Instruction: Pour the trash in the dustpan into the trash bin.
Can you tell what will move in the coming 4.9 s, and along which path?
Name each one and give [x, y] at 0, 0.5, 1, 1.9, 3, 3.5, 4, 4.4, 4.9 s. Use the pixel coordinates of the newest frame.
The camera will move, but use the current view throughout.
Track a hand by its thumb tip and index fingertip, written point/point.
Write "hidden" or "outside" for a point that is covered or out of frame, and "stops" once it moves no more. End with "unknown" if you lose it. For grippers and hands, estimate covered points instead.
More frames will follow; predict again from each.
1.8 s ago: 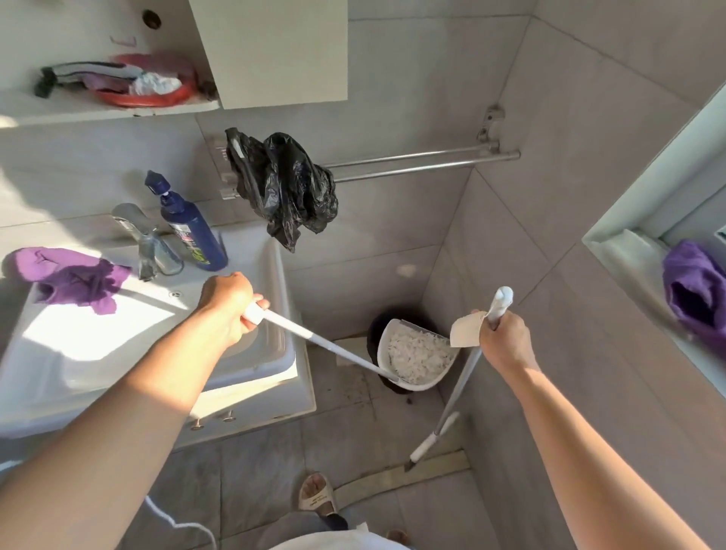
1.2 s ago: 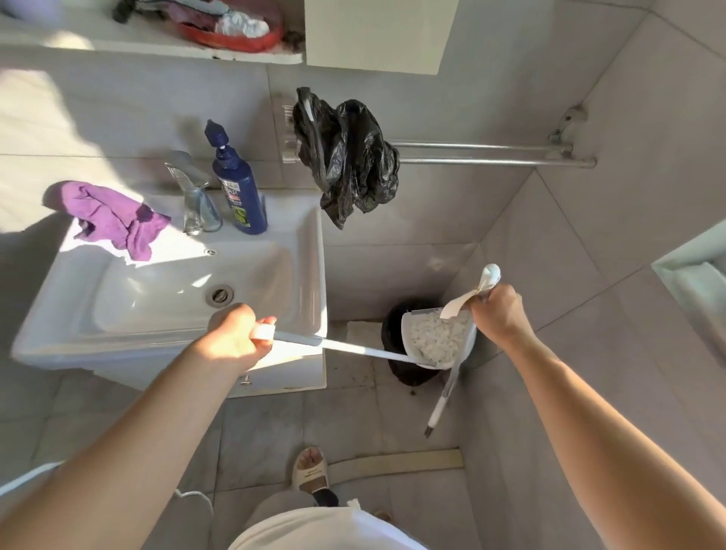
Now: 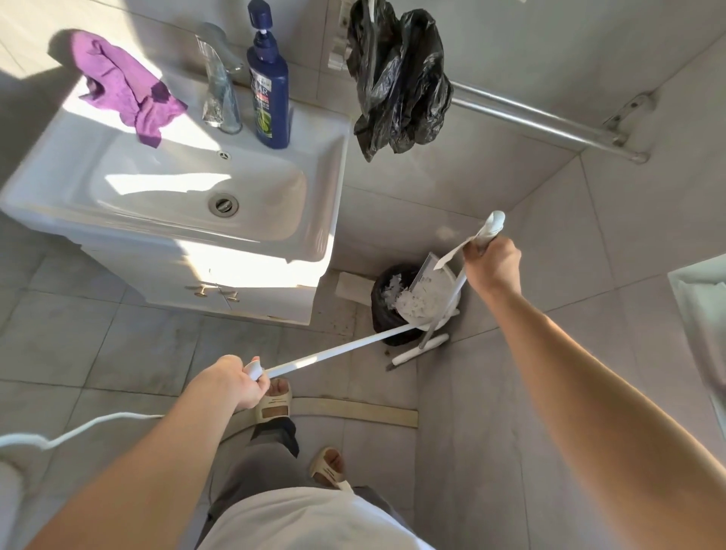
white long-handled dustpan: [429, 298] [416, 288] [426, 283] [415, 285] [409, 293] [415, 293] [422, 299] [435, 321] [465, 325]
white broom with tag: [453, 297] [453, 285] [455, 279] [445, 284] [445, 292] [450, 292] [466, 301] [490, 330] [493, 380]
pile of white paper scraps: [417, 297] [405, 294] [390, 298] stops
left hand: [244, 361]/[243, 371] [244, 377]/[241, 390] [253, 393]/[259, 405] [252, 408]/[254, 427] [248, 425]/[251, 441] [252, 432]/[255, 451] [252, 430]/[258, 448] [239, 424]/[238, 428] [201, 441]/[207, 432]
right hand: [476, 244]/[482, 258] [483, 234]/[482, 250] [480, 226]/[479, 239] [471, 239]/[474, 256] [479, 245]/[487, 253] [470, 235]/[471, 249] [491, 245]/[491, 261] [523, 277]/[528, 301] [533, 315]/[543, 347]

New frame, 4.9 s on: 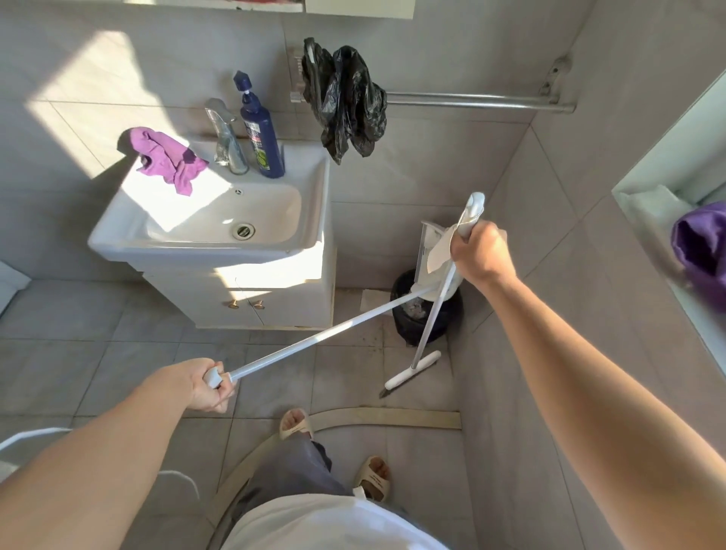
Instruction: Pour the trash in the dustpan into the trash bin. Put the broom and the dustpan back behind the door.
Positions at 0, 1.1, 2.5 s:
white long-handled dustpan: [433, 270] [304, 356] [120, 425]
white broom with tag: [444, 293] [328, 330] [128, 344]
left hand: [226, 384]/[229, 374] [61, 297]/[68, 304] [85, 361]/[81, 353]
right hand: [465, 233]/[471, 251] [333, 258]/[338, 272] [141, 290]/[131, 295]

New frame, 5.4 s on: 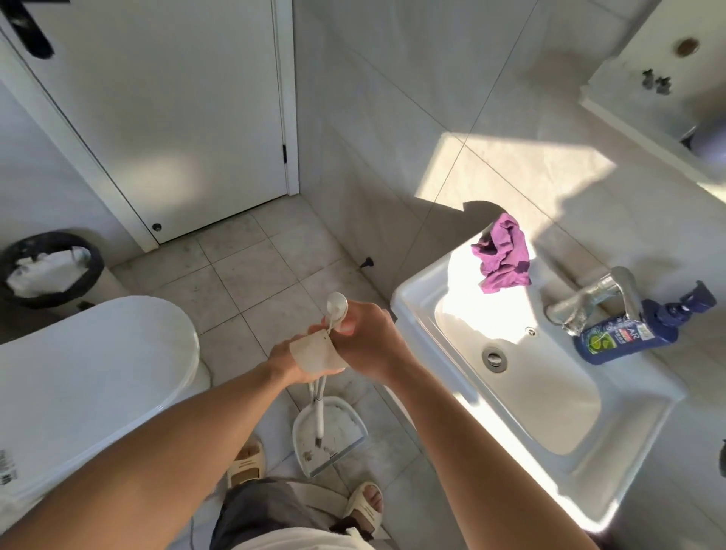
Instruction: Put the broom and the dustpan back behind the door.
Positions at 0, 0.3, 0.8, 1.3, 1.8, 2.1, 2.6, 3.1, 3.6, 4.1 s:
white long-handled dustpan: [328, 435] [264, 401] [188, 273] [255, 180] [270, 128] [241, 98] [237, 93] [245, 93] [252, 106] [245, 94]
white broom with tag: [324, 374] [268, 297] [231, 141] [262, 46] [267, 20] outside [247, 12] [261, 30] [276, 50] [268, 44]
left hand: [345, 375]/[310, 342] [296, 298]/[274, 303] [238, 159]/[228, 165] [264, 50]/[265, 49] outside/[275, 15] [266, 25]/[264, 28] [273, 51]/[269, 58] [283, 64]/[273, 60] [290, 65]/[283, 70] [277, 41]/[276, 44]
right hand: [312, 327]/[321, 329] [263, 240]/[267, 233] [224, 133]/[235, 130] [261, 14]/[265, 19] outside outside outside [266, 9]/[276, 17] [269, 13]/[280, 16] [271, 2]/[294, 11]

